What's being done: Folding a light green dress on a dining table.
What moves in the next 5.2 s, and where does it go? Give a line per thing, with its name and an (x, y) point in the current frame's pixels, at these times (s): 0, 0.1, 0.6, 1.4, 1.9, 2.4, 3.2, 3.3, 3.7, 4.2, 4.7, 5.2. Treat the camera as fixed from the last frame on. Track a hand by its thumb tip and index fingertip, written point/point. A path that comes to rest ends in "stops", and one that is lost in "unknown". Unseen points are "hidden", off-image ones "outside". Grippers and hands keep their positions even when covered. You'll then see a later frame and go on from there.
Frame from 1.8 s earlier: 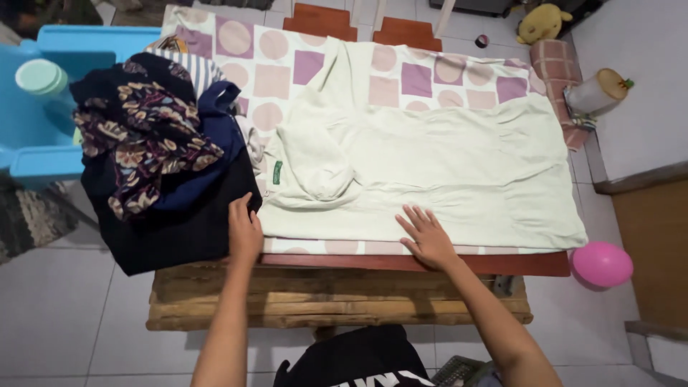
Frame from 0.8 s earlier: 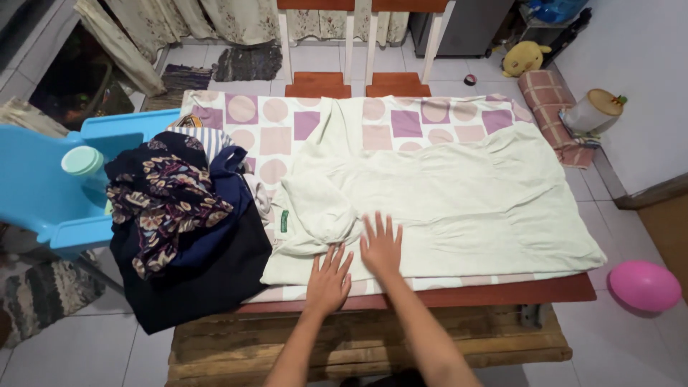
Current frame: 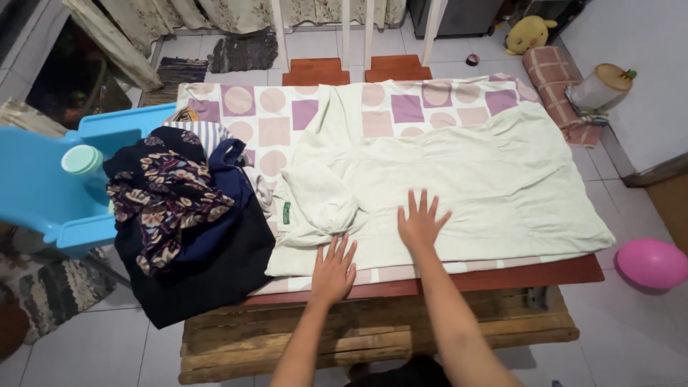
left hand: (353, 265)/(355, 241) (353, 266)/(354, 241) (419, 246)/(410, 221) (421, 245)/(413, 219) (413, 246)/(403, 222) (410, 245)/(400, 222) (405, 242)/(398, 220) stops
right hand: (398, 209)/(411, 190) (402, 200)/(414, 181) (422, 224)/(427, 201) (483, 226)/(477, 203) (487, 231)/(495, 206) (519, 179)/(535, 163) (548, 209)/(563, 192) (526, 205)/(542, 190) (395, 245)/(390, 220) (446, 207)/(445, 186) (484, 204)/(491, 182) (510, 186)/(531, 166)

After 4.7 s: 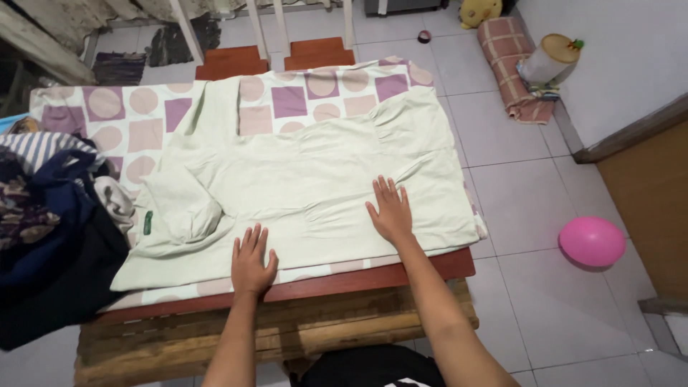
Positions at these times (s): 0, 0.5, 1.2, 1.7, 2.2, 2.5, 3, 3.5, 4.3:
right hand: (366, 204)/(375, 180) (400, 182)/(423, 160) (408, 231)/(418, 207) (338, 220)/(349, 195) (274, 241)/(267, 214) (296, 251)/(289, 226) (335, 215)/(333, 194) (373, 211)/(369, 191) (416, 177)/(427, 156)

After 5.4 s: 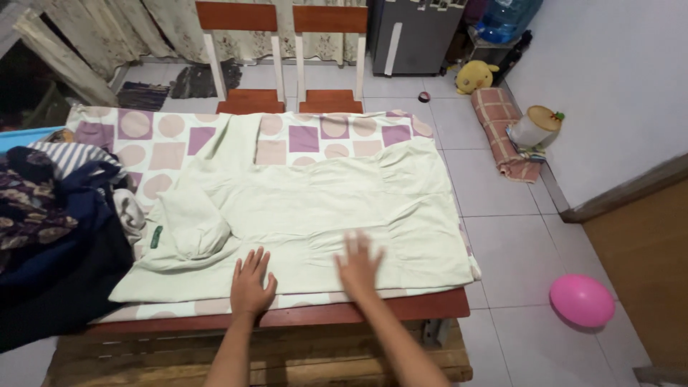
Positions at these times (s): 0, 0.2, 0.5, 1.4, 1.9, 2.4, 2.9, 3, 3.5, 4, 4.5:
light green dress: (306, 219) (306, 219) (306, 219) (306, 219) (306, 219) (308, 212) (319, 211) (316, 213) (303, 208) (297, 212) (305, 220)
left hand: (271, 272)/(267, 250) (272, 274)/(265, 250) (267, 281)/(260, 253) (152, 299)/(152, 271) (147, 296)/(145, 270) (149, 293)/(147, 269) (148, 293)/(145, 270) (148, 293)/(145, 269) (145, 294)/(142, 270) (205, 272)/(214, 263) (199, 250)/(234, 247)
right hand: (336, 254)/(349, 231) (284, 265)/(289, 241) (277, 265)/(280, 241) (270, 263)/(283, 241) (188, 285)/(196, 258) (185, 252)/(190, 233) (216, 167)/(216, 159) (209, 136)/(210, 129) (206, 41)/(206, 39) (210, 120)/(201, 120) (368, 208)/(348, 216)

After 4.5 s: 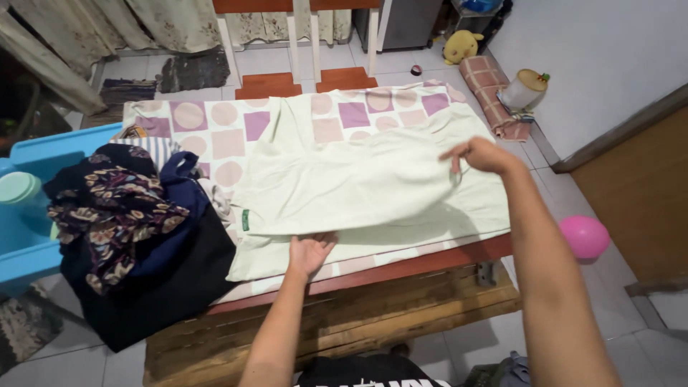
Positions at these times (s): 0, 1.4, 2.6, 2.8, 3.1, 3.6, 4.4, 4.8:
left hand: (296, 226)/(324, 220) (252, 242)/(279, 232) (239, 247)/(258, 244) (239, 246)/(257, 245) (242, 246)/(255, 246) (243, 248)/(253, 251) (243, 251)/(250, 256) (242, 253)/(251, 258)
right hand: (471, 163)/(453, 173) (442, 195)/(453, 193) (446, 197)/(448, 204) (449, 198)/(449, 205) (450, 202)/(452, 209) (453, 201)/(455, 210) stops

